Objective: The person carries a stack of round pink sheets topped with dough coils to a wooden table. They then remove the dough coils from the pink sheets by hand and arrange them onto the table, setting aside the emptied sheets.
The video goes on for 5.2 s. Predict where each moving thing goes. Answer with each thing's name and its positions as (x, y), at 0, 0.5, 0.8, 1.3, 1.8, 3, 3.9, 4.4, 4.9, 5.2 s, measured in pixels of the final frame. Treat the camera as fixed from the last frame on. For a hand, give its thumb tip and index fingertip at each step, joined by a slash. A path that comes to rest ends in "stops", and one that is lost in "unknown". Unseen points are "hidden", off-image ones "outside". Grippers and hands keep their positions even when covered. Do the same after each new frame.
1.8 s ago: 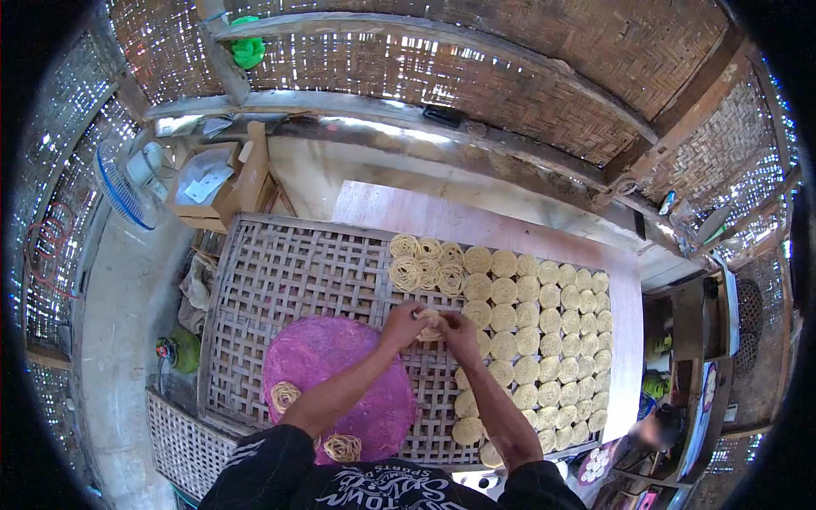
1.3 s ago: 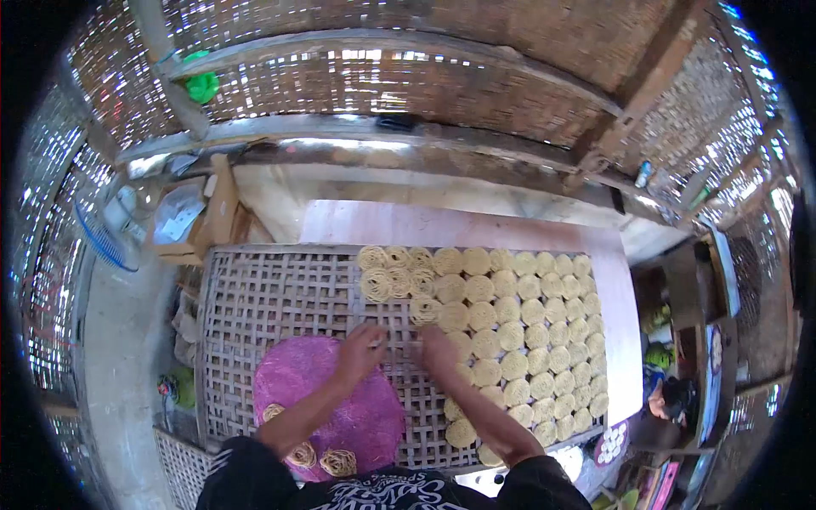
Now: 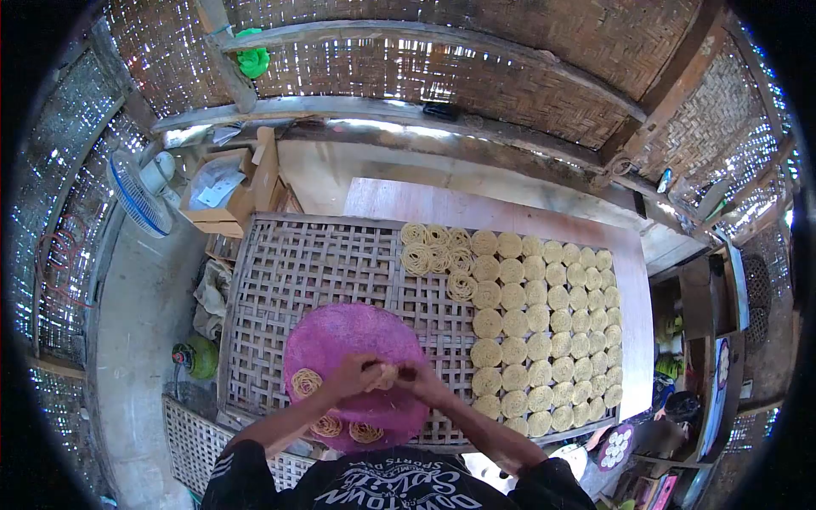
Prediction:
round pink sheet: (356, 367) (356, 367) (356, 367) (356, 367) (356, 367) (356, 367) (356, 367) (356, 367) (366, 379) (421, 370)
dough coil: (383, 376) (440, 286) stops
dough coil: (326, 425) (326, 425) (326, 425) (325, 421) (328, 396) (411, 281) stops
dough coil: (306, 381) (306, 381) (306, 381) (306, 381) (306, 381) (303, 381) (442, 318) (460, 310) stops
left hand: (383, 370)/(385, 365) (435, 279)/(431, 272) (406, 293)/(402, 281) (319, 432)/(316, 420) (320, 399)/(318, 389) (302, 403)/(299, 393) (436, 315)/(435, 300) (396, 328)/(397, 316) (327, 369)/(327, 361) (329, 360)/(327, 351)
right hand: (391, 381)/(388, 373) (444, 279)/(451, 273) (432, 299)/(441, 285) (339, 430)/(330, 420) (334, 400)/(336, 394) (313, 401)/(305, 388) (446, 316)/(449, 309) (439, 336)/(452, 332) (439, 373)/(441, 370) (495, 378)/(495, 376)

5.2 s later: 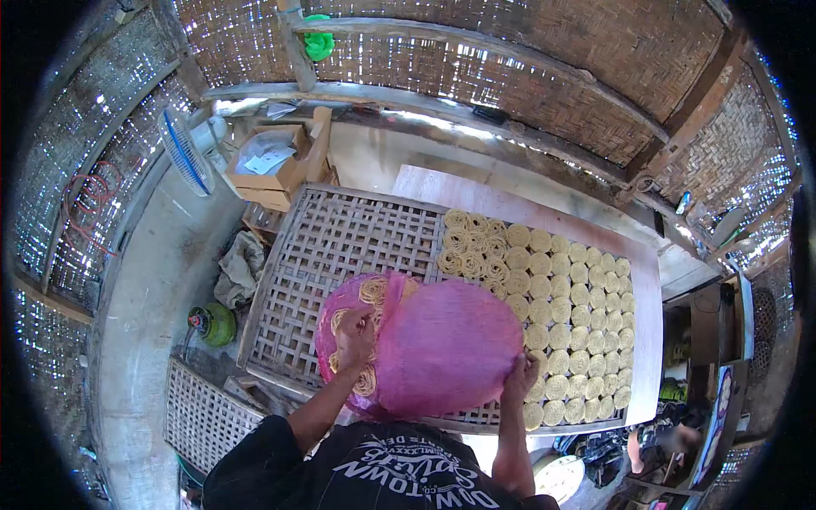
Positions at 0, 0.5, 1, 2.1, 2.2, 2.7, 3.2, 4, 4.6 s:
round pink sheet: (449, 348) (569, 354) stops
dough coil: hidden (430, 315) (430, 315) (471, 285) stops
dough coil: hidden (392, 292) (392, 292) (392, 292) (392, 292) (390, 287) (405, 294) (448, 277) (455, 277)
left hand: (371, 320)/(370, 310) (362, 322)/(356, 305) (312, 324)/(310, 316) (466, 284)/(463, 276) (467, 283)/(464, 273) (395, 296)/(385, 292) (407, 292)/(404, 281) (427, 266)/(425, 257) (419, 286)/(417, 275)
right hand: (520, 356)/(520, 355) (608, 391)/(603, 391) (517, 364)/(533, 357) (478, 284)/(484, 279) (479, 284)/(486, 276) (414, 300)/(422, 290) (410, 276)/(410, 282) (447, 284)/(455, 274) (428, 283)/(427, 282)

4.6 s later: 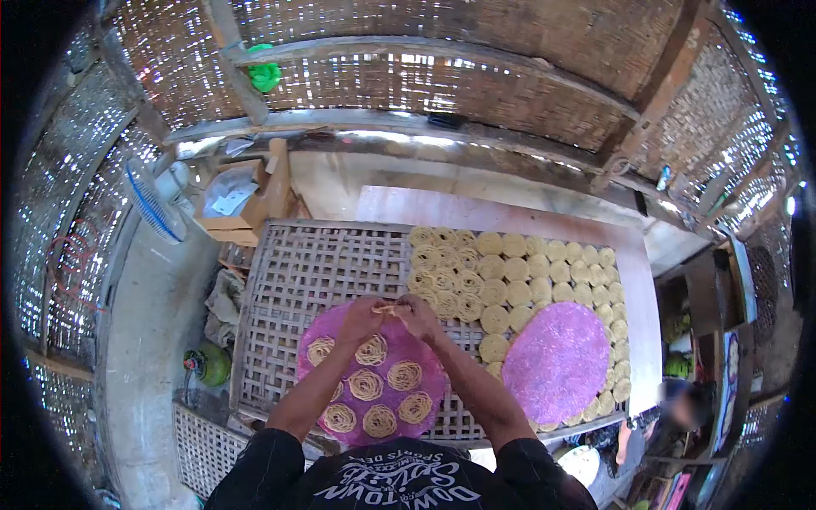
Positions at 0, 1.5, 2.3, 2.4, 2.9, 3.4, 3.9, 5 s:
dough coil: (404, 375) (444, 378) (470, 351) stops
dough coil: (414, 407) (414, 407) (414, 407) (413, 406) (446, 389) (466, 376) stops
dough coil: (371, 349) (371, 349) (371, 349) (371, 349) (371, 349) (371, 349) (369, 343) (470, 397)
left hand: (388, 314)/(385, 303) (438, 382)/(437, 364) (406, 375)/(409, 363) (397, 393)/(399, 383) (445, 387)/(450, 374) (437, 360)/(437, 347) (372, 349)/(366, 341) (387, 407)/(381, 395)
right hand: (397, 309)/(397, 307) (447, 372)/(442, 373) (430, 391)/(439, 379) (408, 418)/(414, 404) (455, 385)/(457, 380) (478, 370)/(486, 366) (425, 394)/(432, 386) (437, 415)/(447, 404)

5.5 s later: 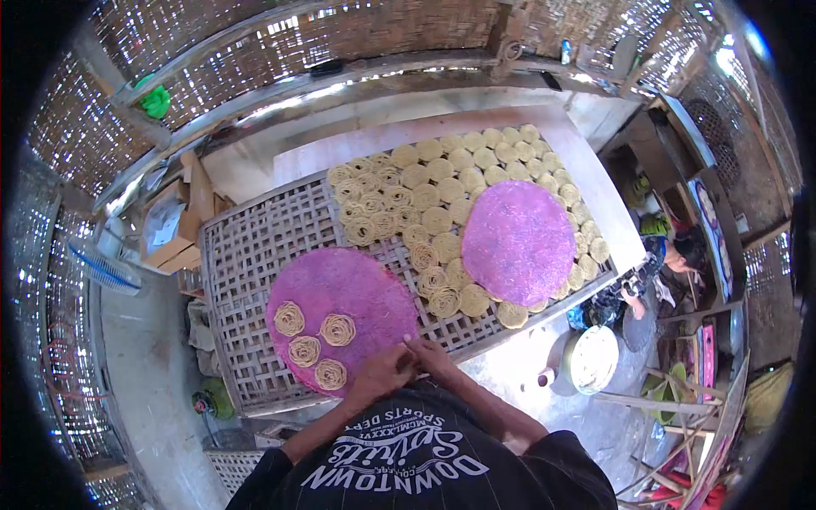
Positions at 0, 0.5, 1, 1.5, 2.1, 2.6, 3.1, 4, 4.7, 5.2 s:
dough coil: (411, 361) (483, 326) (484, 324) (484, 324) (484, 324) hidden hidden hidden hidden hidden
dough coil: (338, 329) (339, 331) (409, 348) (453, 327) (440, 331) hidden hidden hidden hidden hidden
dough coil: (330, 374) (330, 374) (330, 374) (333, 376) (385, 349) (328, 207) (315, 179) stops
dough coil: (289, 319) (289, 319) (289, 319) (289, 319) (289, 319) (293, 319) (265, 326) (320, 198) stops
dough coil: (303, 351) (303, 351) (303, 351) (303, 351) (303, 351) (303, 351) (303, 351) (309, 354) (338, 233) (328, 217)
left hand: (411, 369)/(401, 359) (336, 339)/(330, 321) (397, 372)/(400, 349) (333, 374)/(331, 361) (384, 367)/(384, 351) (301, 323)/(282, 308) (260, 320)/(258, 321) (306, 356)/(298, 343) (319, 297)/(296, 280) (281, 305)/(270, 297)
right hand: (406, 341)/(399, 353) (488, 323)/(496, 313) (412, 341)/(411, 347) (457, 327)/(466, 318) (381, 330)/(380, 332) (331, 204)/(331, 198) (318, 180)/(319, 168) (322, 190)/(323, 180) (329, 226)/(330, 226) (325, 232)/(322, 220)

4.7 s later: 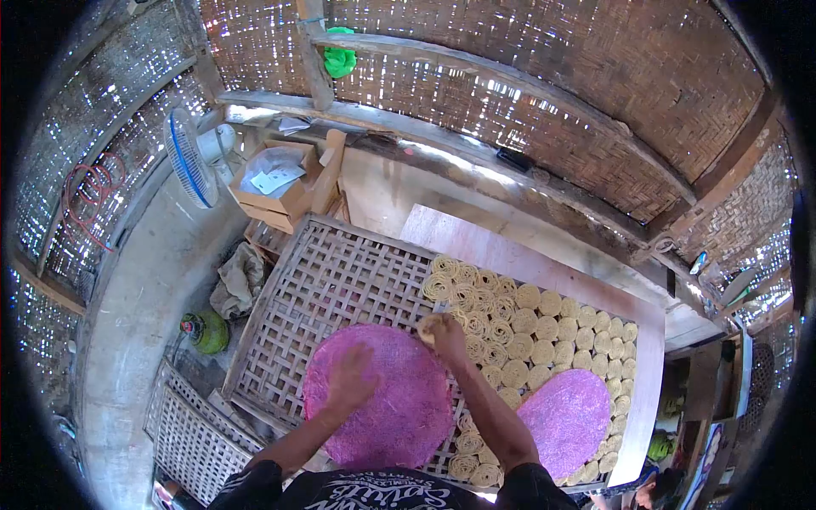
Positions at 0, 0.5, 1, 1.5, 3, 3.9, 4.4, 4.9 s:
round pink sheet: (377, 398) (377, 398) (393, 394) (557, 418) stops
dough coil: (431, 328) (432, 308) (433, 308) (433, 308) (433, 308) hidden hidden hidden
dough coil: hidden hidden hidden (369, 345) (375, 340) (425, 264) stops
left hand: (379, 377)/(370, 349) (338, 354)/(333, 340) (338, 360)/(330, 342) (360, 373)/(350, 353) (380, 347)/(374, 333) (420, 257)/(416, 253) (363, 316)/(364, 303) (364, 352)/(364, 343)
right hand: (431, 323)/(430, 320) (424, 328)/(429, 314) (461, 368)/(461, 363) (579, 466)/(576, 465) (400, 348)/(409, 336) (429, 267)/(436, 260) (372, 383)/(373, 367) (376, 371)/(378, 365)

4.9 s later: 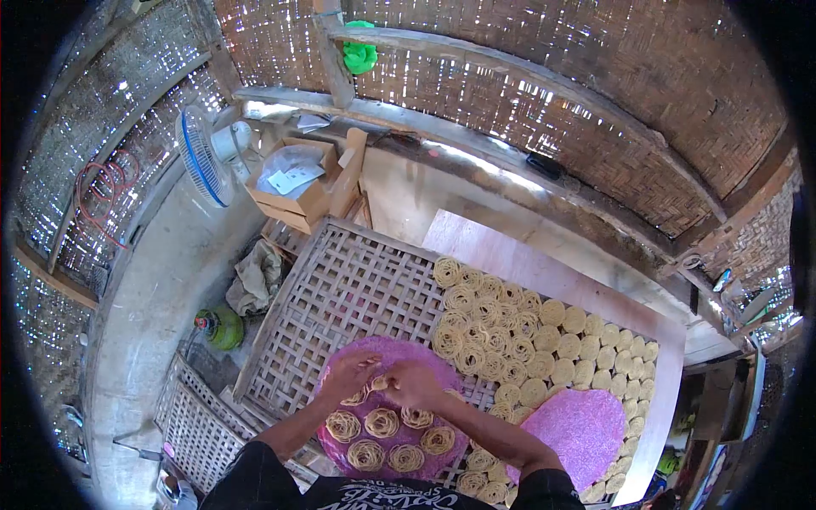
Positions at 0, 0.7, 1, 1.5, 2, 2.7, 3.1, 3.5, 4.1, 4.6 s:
dough coil: (380, 380) (435, 287) (431, 291) (431, 291) (431, 291) (431, 291) (431, 291) (431, 291) (431, 291) hidden
dough coil: (353, 393) (353, 393) (353, 393) (357, 366) (431, 313) (427, 312) (427, 312) (427, 312) (427, 312) hidden
dough coil: (449, 402) (449, 402) (449, 402) (449, 402) (449, 402) (447, 397) (450, 360) (426, 331) stops
dough coil: (417, 414) (417, 414) (417, 414) (417, 414) (417, 414) (417, 414) (417, 414) (417, 414) (415, 405) (427, 282)
left hand: (379, 367)/(380, 358) (425, 288)/(421, 275) (343, 338)/(342, 326) (356, 373)/(353, 357) (421, 311)/(416, 299) (434, 397)/(438, 382) (443, 364)/(436, 352) (415, 330)/(409, 321) (408, 379)/(405, 368) (420, 278)/(416, 274)
right hand: (391, 387)/(393, 381) (442, 291)/(449, 278) (371, 397)/(362, 378) (370, 362)/(368, 362) (434, 309)/(441, 303) (448, 408)/(455, 397) (453, 350)/(456, 348) (432, 327)/(437, 320) (417, 409)/(421, 398) (438, 280)/(439, 274)

